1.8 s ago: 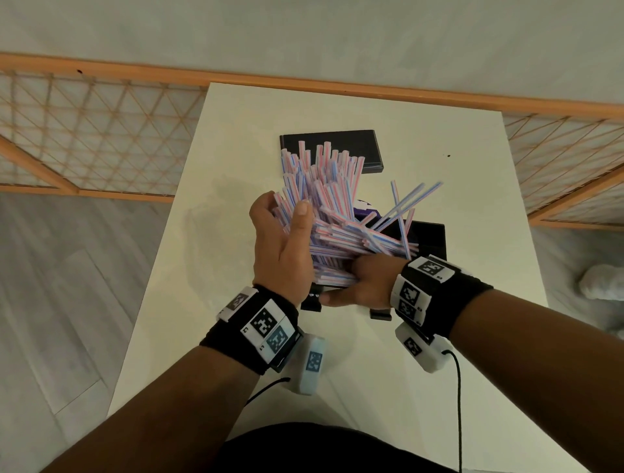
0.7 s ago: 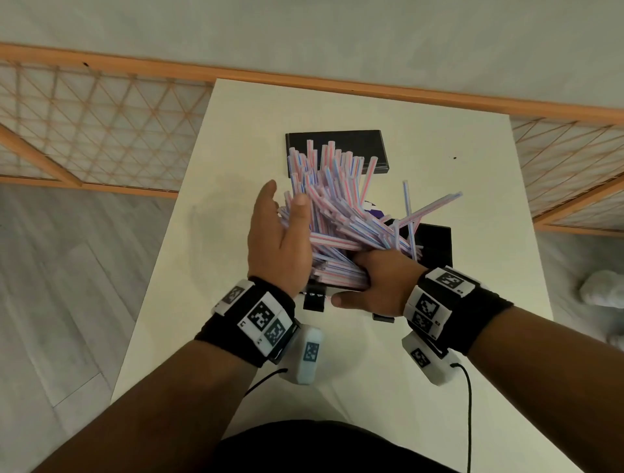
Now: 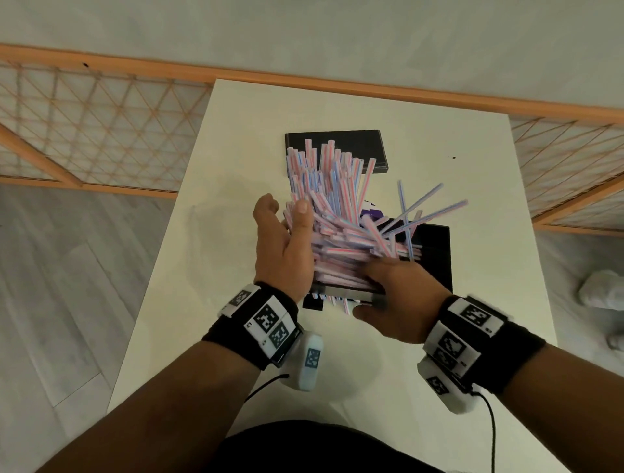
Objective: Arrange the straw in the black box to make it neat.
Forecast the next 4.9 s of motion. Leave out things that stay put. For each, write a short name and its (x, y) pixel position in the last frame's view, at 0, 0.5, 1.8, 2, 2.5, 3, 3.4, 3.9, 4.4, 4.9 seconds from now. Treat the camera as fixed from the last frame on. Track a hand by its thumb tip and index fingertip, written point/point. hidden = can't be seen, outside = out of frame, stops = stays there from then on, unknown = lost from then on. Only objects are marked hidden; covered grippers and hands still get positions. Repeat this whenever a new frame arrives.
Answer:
left hand: (301, 198)/(271, 193) (307, 201)/(272, 194) (293, 200)/(263, 185) (295, 197)/(269, 190) (301, 198)/(282, 195) (305, 200)/(279, 190) (324, 209)/(274, 191) (315, 204)/(286, 197) (316, 204)/(287, 197) (311, 200)/(288, 198)
right hand: (354, 311)/(365, 291) (335, 307)/(344, 283) (348, 309)/(358, 287) (342, 305)/(349, 286) (336, 305)/(343, 285) (323, 299)/(327, 262) (336, 300)/(348, 263) (344, 310)/(357, 294) (334, 312)/(353, 299) (324, 304)/(324, 261)

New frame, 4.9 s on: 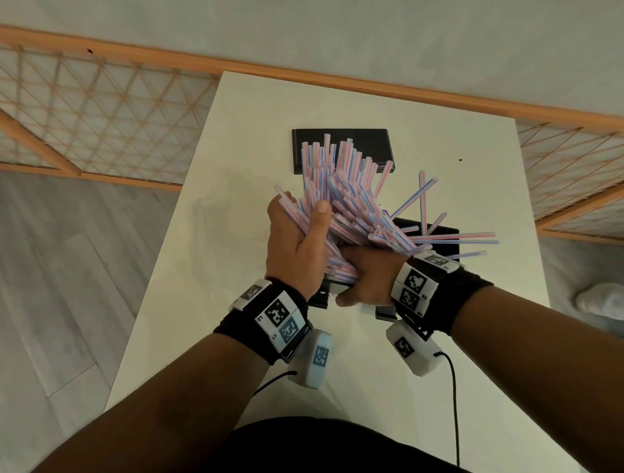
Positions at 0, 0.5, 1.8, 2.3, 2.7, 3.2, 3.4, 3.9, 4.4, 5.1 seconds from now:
bunch of pink and blue striped straws: (351, 210) (352, 211) (368, 226) (365, 219) (367, 212) (385, 221) (385, 221) (385, 221) (381, 194) (371, 201)
left hand: (324, 198)/(299, 195) (304, 186)/(264, 170) (315, 195)/(276, 182) (314, 205)/(295, 198) (302, 200)/(298, 202) (298, 181)/(291, 168) (303, 171)/(300, 160) (415, 213)/(403, 196) (414, 271)/(405, 223) (394, 253)/(390, 235)
right hand: (331, 303)/(330, 259) (325, 292)/(331, 257) (447, 314)/(486, 268) (369, 281)/(376, 253) (341, 269)/(336, 249) (464, 269)/(487, 292) (455, 251)/(474, 255) (465, 222)/(480, 230) (403, 258)/(393, 244) (421, 230)/(420, 233)

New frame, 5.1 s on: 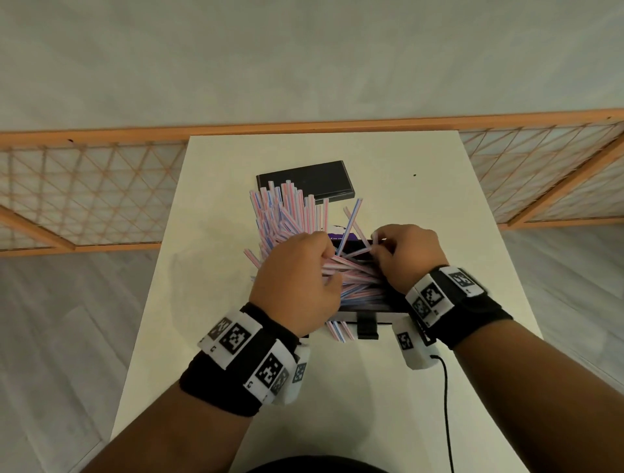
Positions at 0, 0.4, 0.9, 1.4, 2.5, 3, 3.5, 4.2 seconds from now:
bunch of pink and blue striped straws: (302, 232) (307, 244) (279, 217) (336, 267) (297, 253) (296, 249) (298, 259) (294, 258)
left hand: (341, 273)/(335, 257) (316, 288)/(330, 288) (334, 240)/(332, 204) (338, 196)/(349, 194) (251, 219)/(265, 238) (221, 222)/(253, 231) (265, 253)/(266, 248) (263, 225)/(266, 220)
right hand: (372, 247)/(372, 250) (391, 227)/(388, 228) (353, 253)/(371, 271) (371, 232)/(375, 240) (327, 304)/(329, 257) (320, 271)/(328, 250) (346, 292)/(363, 276) (329, 277)/(343, 267)

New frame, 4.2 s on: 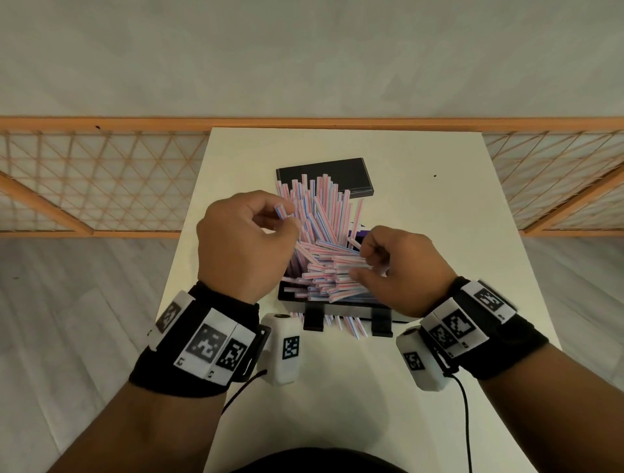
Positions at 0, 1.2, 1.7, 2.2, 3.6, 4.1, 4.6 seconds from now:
bunch of pink and blue striped straws: (325, 249) (350, 267) (324, 246) (328, 244) (329, 241) (327, 238) (324, 239)
left hand: (291, 216)/(296, 211) (374, 161)/(366, 141) (251, 158)/(251, 165) (276, 205)/(267, 213) (294, 229)/(269, 226) (292, 229)/(281, 226) (295, 222)/(286, 223)
right hand: (351, 271)/(365, 262) (356, 210)/(376, 242) (338, 269)/(363, 252) (342, 313)/(358, 294) (325, 325)/(341, 300) (332, 320)/(331, 287) (308, 318)/(312, 270)

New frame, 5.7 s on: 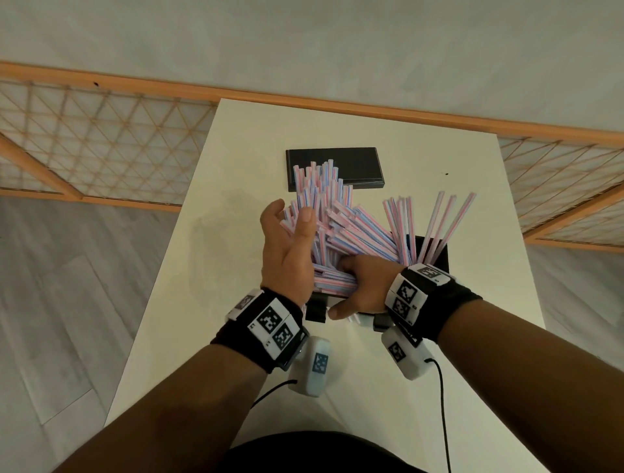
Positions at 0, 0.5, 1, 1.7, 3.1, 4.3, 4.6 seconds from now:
bunch of pink and blue striped straws: (346, 232) (343, 231) (343, 234) (348, 234) (351, 234) (342, 244) (337, 244)
left hand: (308, 206)/(286, 201) (300, 203)/(277, 192) (307, 205)/(268, 194) (296, 217)/(280, 210) (327, 214)/(283, 197) (316, 215)/(294, 207) (312, 214)/(293, 208)
right hand: (325, 314)/(338, 287) (323, 314)/(322, 276) (336, 303)/(353, 268) (340, 313)/(349, 287) (322, 308)/(331, 276) (364, 295)/(380, 251) (348, 294)/(364, 256)

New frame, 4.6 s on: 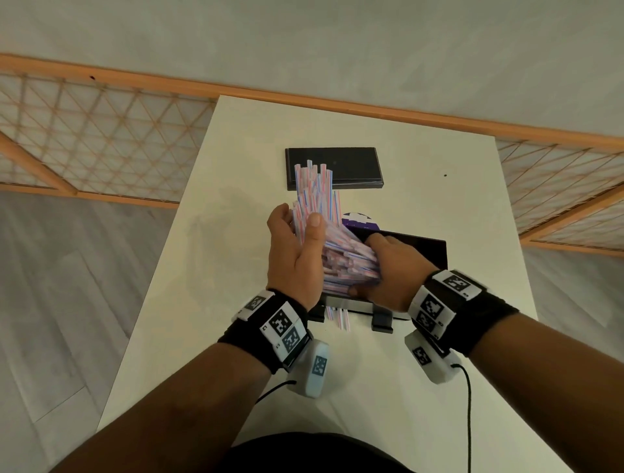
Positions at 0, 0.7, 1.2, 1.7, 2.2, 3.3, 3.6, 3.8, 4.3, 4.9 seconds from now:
bunch of pink and blue striped straws: (336, 244) (341, 244) (344, 239) (343, 233) (341, 229) (343, 237) (343, 238) (345, 235) (343, 230) (342, 227)
left hand: (313, 213)/(294, 207) (303, 214)/(283, 203) (296, 205)/(282, 207) (297, 211)/(281, 209) (311, 215)/(288, 208) (290, 197)/(263, 186) (287, 202)/(272, 199) (284, 209)/(277, 214) (295, 211)/(279, 203) (299, 211)/(275, 203)
right hand: (348, 293)/(363, 256) (362, 279)/(396, 280) (340, 315)/(352, 281) (332, 317)/(349, 293) (329, 315)/(335, 280) (353, 308)/(367, 284) (344, 315)/(351, 281) (336, 313)/(343, 288) (328, 313)/(336, 281) (308, 309)/(323, 286)

